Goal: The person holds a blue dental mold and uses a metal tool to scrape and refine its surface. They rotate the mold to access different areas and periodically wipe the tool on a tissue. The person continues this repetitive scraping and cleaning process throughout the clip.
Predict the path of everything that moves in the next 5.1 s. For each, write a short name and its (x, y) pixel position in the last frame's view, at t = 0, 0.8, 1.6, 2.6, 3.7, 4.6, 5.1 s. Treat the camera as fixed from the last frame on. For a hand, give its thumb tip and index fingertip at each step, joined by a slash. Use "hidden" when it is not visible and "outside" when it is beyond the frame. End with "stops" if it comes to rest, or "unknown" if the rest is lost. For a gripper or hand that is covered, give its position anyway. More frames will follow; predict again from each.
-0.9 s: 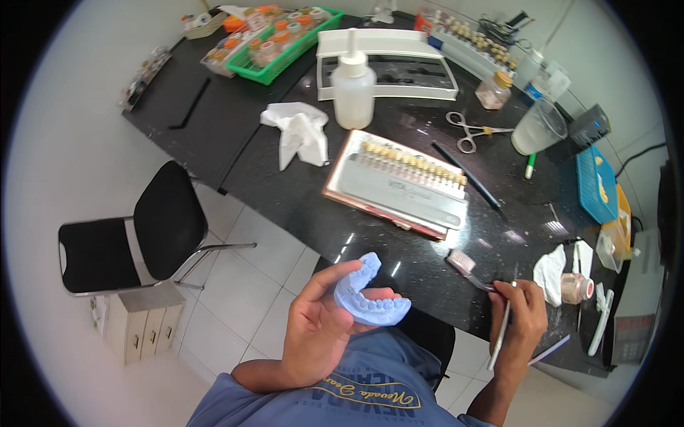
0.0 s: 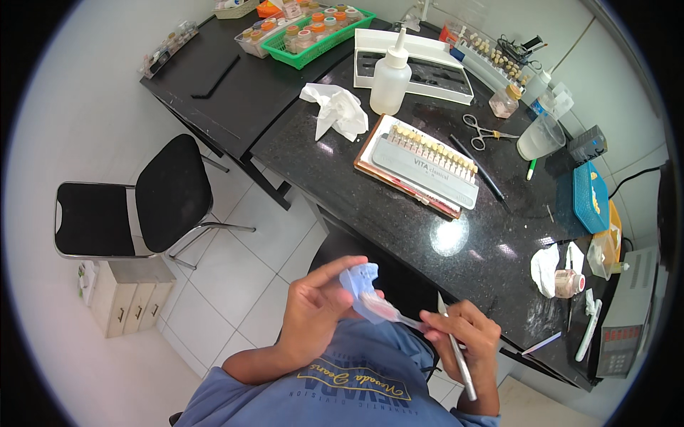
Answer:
blue dental mold: (362, 287) (385, 278) (414, 284) (409, 275) (412, 265) (447, 266) (461, 256)
pink toothbrush: (406, 320) (467, 309) (443, 323) (451, 293) (519, 236) stops
metal scalpel: (456, 348) (495, 343) (488, 340) (488, 337) (515, 294) (503, 303) (507, 297)
left hand: (348, 296)/(363, 259) (395, 310)/(387, 255) (409, 312)/(401, 246) (399, 271)/(410, 237) (404, 263)/(419, 232) (432, 260)/(444, 232) (439, 256)/(447, 239)
right hand: (424, 330)/(427, 312) (465, 326)/(472, 310) (470, 311)/(476, 295) (479, 310)/(484, 281) (517, 265)/(525, 255) (457, 290)/(478, 263) (459, 285)/(485, 259)

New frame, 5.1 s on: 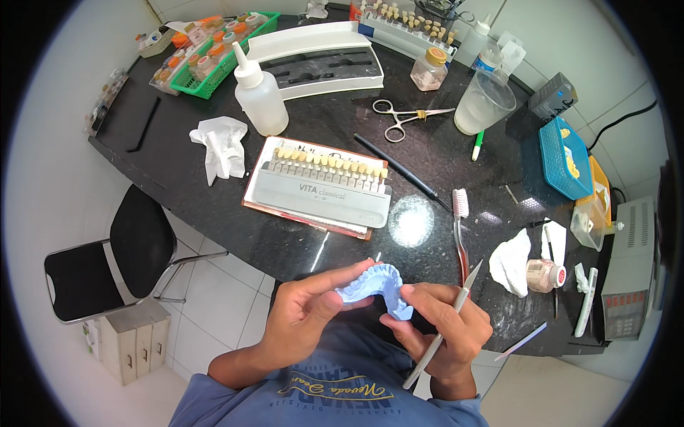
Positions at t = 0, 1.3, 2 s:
blue dental mold: (379, 284) (392, 269) (394, 265)
metal scalpel: (444, 327) (442, 304) (464, 355)
left hand: (339, 297)/(366, 261) (384, 319)/(381, 257) (138, 146)/(116, 133)
right hand: (383, 315)/(405, 288) (414, 289)/(426, 263) (456, 321)/(454, 319)

